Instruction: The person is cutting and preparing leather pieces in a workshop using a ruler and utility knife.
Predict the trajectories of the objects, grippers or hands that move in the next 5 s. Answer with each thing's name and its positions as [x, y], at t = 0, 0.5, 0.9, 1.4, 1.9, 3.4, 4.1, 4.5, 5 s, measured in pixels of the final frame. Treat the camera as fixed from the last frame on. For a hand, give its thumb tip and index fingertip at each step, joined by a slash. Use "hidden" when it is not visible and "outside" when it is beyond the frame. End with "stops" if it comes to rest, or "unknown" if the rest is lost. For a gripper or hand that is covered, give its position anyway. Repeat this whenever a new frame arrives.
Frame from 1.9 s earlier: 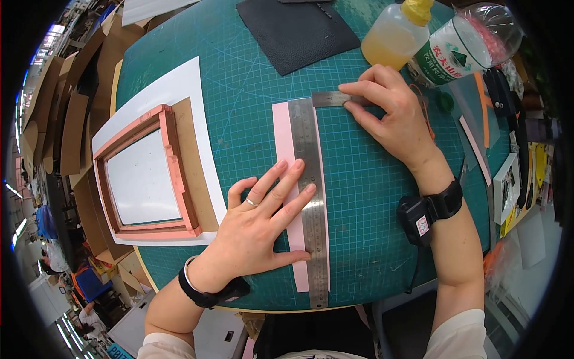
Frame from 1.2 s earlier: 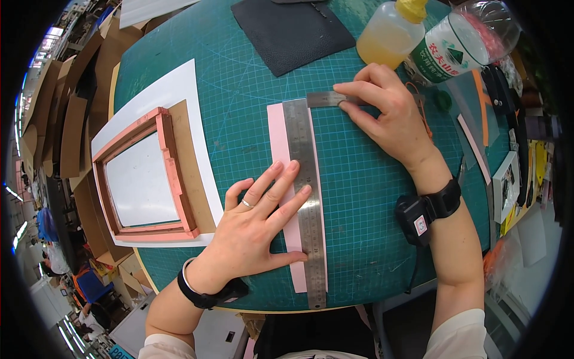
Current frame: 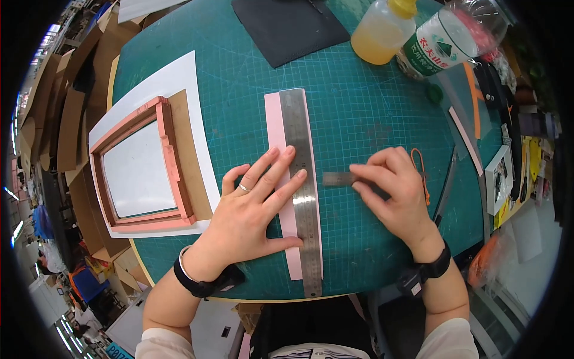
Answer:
short steel ruler with orange cord: [357, 179] [348, 186] [346, 186] [345, 186] [346, 186] [347, 188] [347, 238] stops
left hand: [294, 243]/[302, 175] [296, 245]/[304, 174] [296, 245]/[304, 175] [296, 244]/[304, 176] [296, 244]/[305, 176] [295, 243]/[305, 175] [292, 233]/[304, 171] stops
right hand: [362, 182]/[359, 166] [356, 192]/[352, 177] [354, 191]/[350, 177] [354, 191]/[348, 176] [355, 191]/[349, 176] [357, 194]/[352, 180] [356, 240]/[353, 232] stops

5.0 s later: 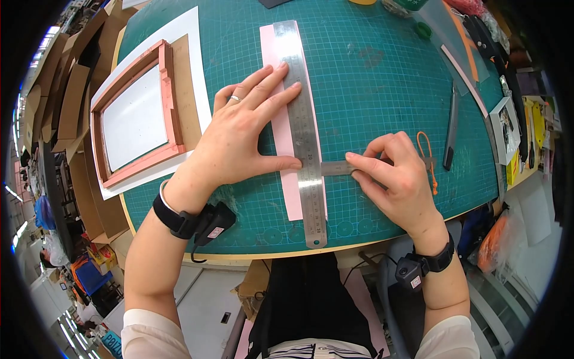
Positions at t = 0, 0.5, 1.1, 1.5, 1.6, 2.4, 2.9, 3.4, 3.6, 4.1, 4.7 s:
short steel ruler with orange cord: [351, 167] [351, 168] [353, 194] [351, 194] [352, 193] [345, 36] [340, 35] [339, 34] [342, 29] [362, 33] [362, 33]
gray utility knife: [452, 127] [452, 127] [452, 127] [452, 127] [452, 127] [452, 127] [452, 127] [452, 127] [452, 127] [452, 127] [444, 115]
right hand: [360, 172]/[354, 157] [360, 174]/[355, 159] [363, 198]/[358, 184] [361, 199]/[355, 185] [361, 199]/[356, 185] [337, 38]/[335, 29] [333, 35]/[330, 26] [331, 35]/[328, 25] [335, 34]/[332, 21] [427, 131]/[432, 117] [435, 124]/[437, 128]

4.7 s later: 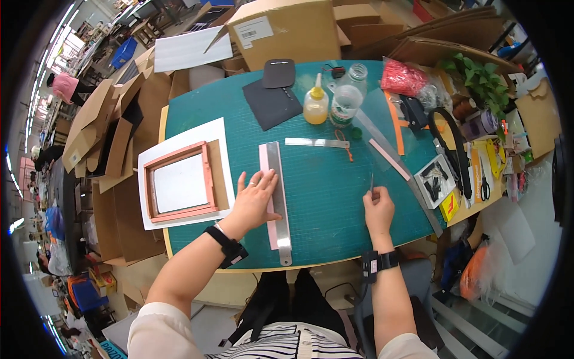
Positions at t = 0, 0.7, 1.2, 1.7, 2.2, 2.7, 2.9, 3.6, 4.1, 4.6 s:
gray utility knife: [372, 186] [300, 177] [284, 166] [284, 163] [290, 164] [285, 163] [283, 163] [281, 159] [284, 172] [287, 195]
right hand: [365, 193]/[368, 195] [297, 187]/[295, 180] [286, 179]/[291, 159] [284, 178]/[287, 157] [290, 173]/[293, 167] [287, 177]/[292, 158] [286, 177]/[289, 158] [280, 179]/[285, 158] [282, 193]/[287, 172] [285, 218]/[291, 195]

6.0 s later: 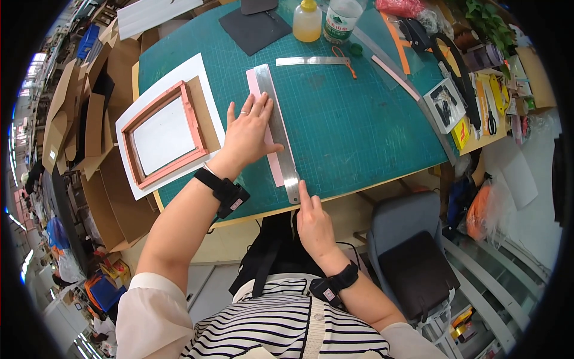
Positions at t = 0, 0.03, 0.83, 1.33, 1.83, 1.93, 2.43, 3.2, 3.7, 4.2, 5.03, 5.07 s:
gray utility knife: [301, 182] [301, 182] [311, 200] [299, 114] [275, 80] [274, 79] [274, 79] [272, 79] [273, 85] [280, 109] [295, 166] [295, 169]
right hand: [302, 211]/[304, 183] [302, 212]/[304, 184] [316, 227]/[315, 201] [306, 146]/[303, 115] [278, 102]/[277, 79] [278, 103]/[277, 78] [278, 104]/[278, 78] [271, 110]/[276, 80] [273, 114]/[276, 87] [283, 142]/[283, 112] [302, 202]/[299, 169] [303, 204]/[300, 171]

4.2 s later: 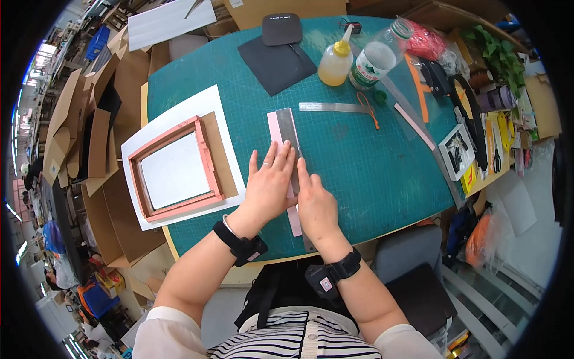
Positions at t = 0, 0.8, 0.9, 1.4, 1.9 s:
gray utility knife: [300, 158] [312, 215] [312, 217] [316, 242] [328, 249]
right hand: [302, 192]/[303, 161] [316, 249]/[316, 219] [317, 250]/[316, 221] [321, 270]/[320, 243] [331, 274]/[332, 250]

